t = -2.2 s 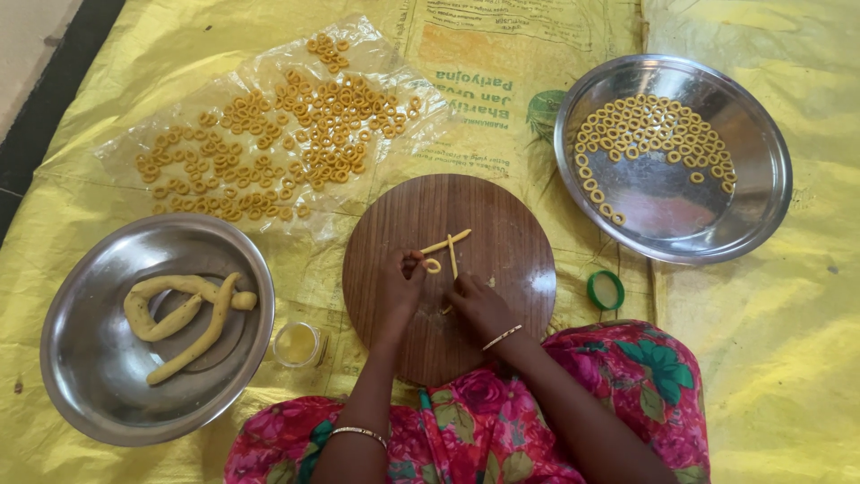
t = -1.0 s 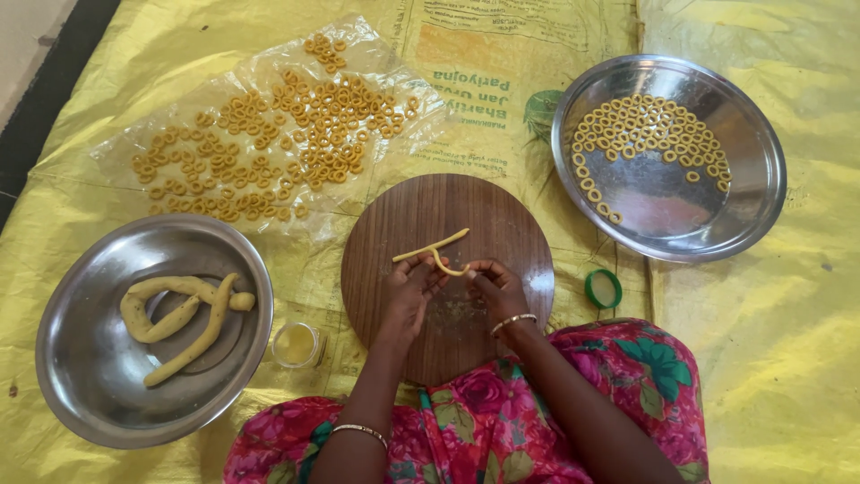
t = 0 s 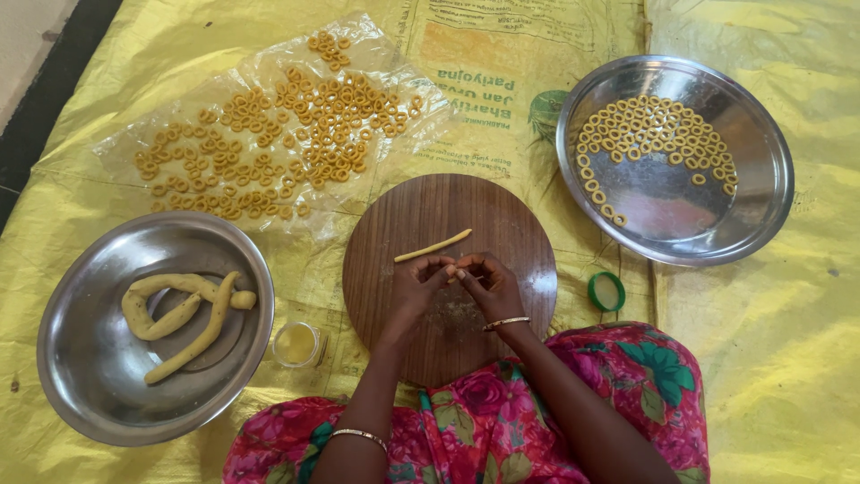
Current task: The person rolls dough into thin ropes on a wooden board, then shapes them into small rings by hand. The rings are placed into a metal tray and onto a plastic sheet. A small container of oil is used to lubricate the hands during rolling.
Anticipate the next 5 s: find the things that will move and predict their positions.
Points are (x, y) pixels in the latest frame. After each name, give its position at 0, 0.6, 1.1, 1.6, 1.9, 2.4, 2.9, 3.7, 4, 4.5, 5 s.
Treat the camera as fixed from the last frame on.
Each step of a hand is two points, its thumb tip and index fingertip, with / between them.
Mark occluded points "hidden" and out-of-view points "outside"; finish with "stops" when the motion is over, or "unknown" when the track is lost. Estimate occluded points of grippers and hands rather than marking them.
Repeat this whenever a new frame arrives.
short thin dough rope: (453, 273) (466, 265) (477, 259) hidden hidden hidden hidden (467, 265) (464, 264) (454, 268) (453, 267)
small dough ring: hidden hidden (428, 260) (450, 274) (453, 273) (458, 277) (457, 277) (450, 285) stops
left hand: (453, 267)/(453, 262) (458, 272)/(454, 268) (425, 253)/(425, 249) (449, 263)/(447, 259) (448, 263)/(451, 261) (455, 271)/(453, 261) (452, 269)/(451, 259) (448, 278)/(447, 272) (446, 268)/(458, 274) (442, 257)/(443, 253) (445, 259)/(446, 258)
right hand: (458, 273)/(459, 267) (461, 280)/(463, 266) (477, 266)/(480, 250) (460, 274)/(461, 267) (463, 269)/(466, 265) (467, 269)/(468, 264) (467, 269)/(468, 264) (471, 275)/(471, 262) (464, 267)/(468, 260) (471, 268)/(471, 260) (464, 268)/(461, 258)

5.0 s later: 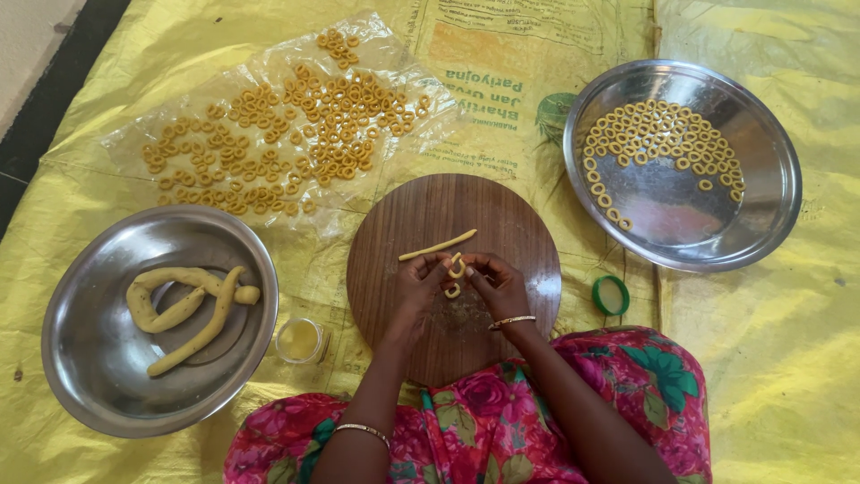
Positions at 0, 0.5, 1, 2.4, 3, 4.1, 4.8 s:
short thin dough rope: (457, 268) (456, 270) (457, 272) (493, 257) (489, 257) (494, 263) (495, 253)
right hand: (468, 269)/(465, 259) (465, 273)/(462, 266) (465, 272)/(462, 265) (506, 266)/(501, 256) (509, 268)/(503, 252) (513, 270)/(512, 263) (484, 273)/(498, 239)

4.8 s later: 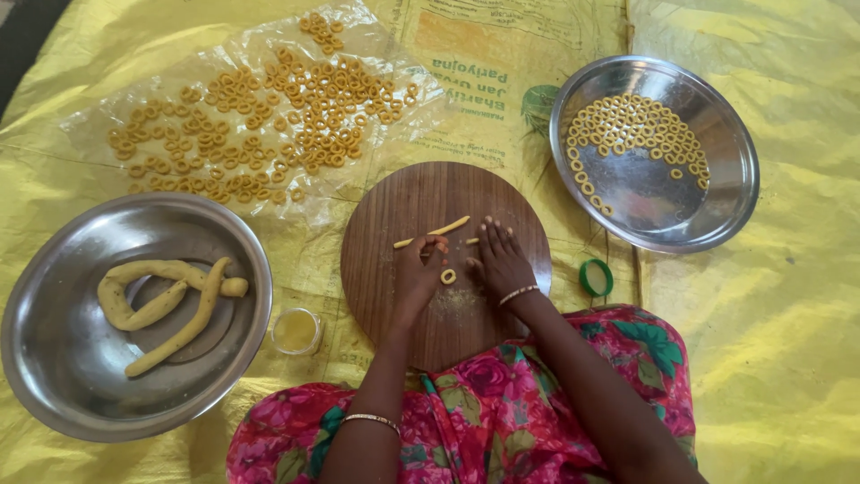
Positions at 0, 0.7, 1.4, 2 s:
right hand: (472, 259)/(484, 226) (465, 284)/(481, 248) (453, 267)/(466, 233) (455, 288)/(468, 252)

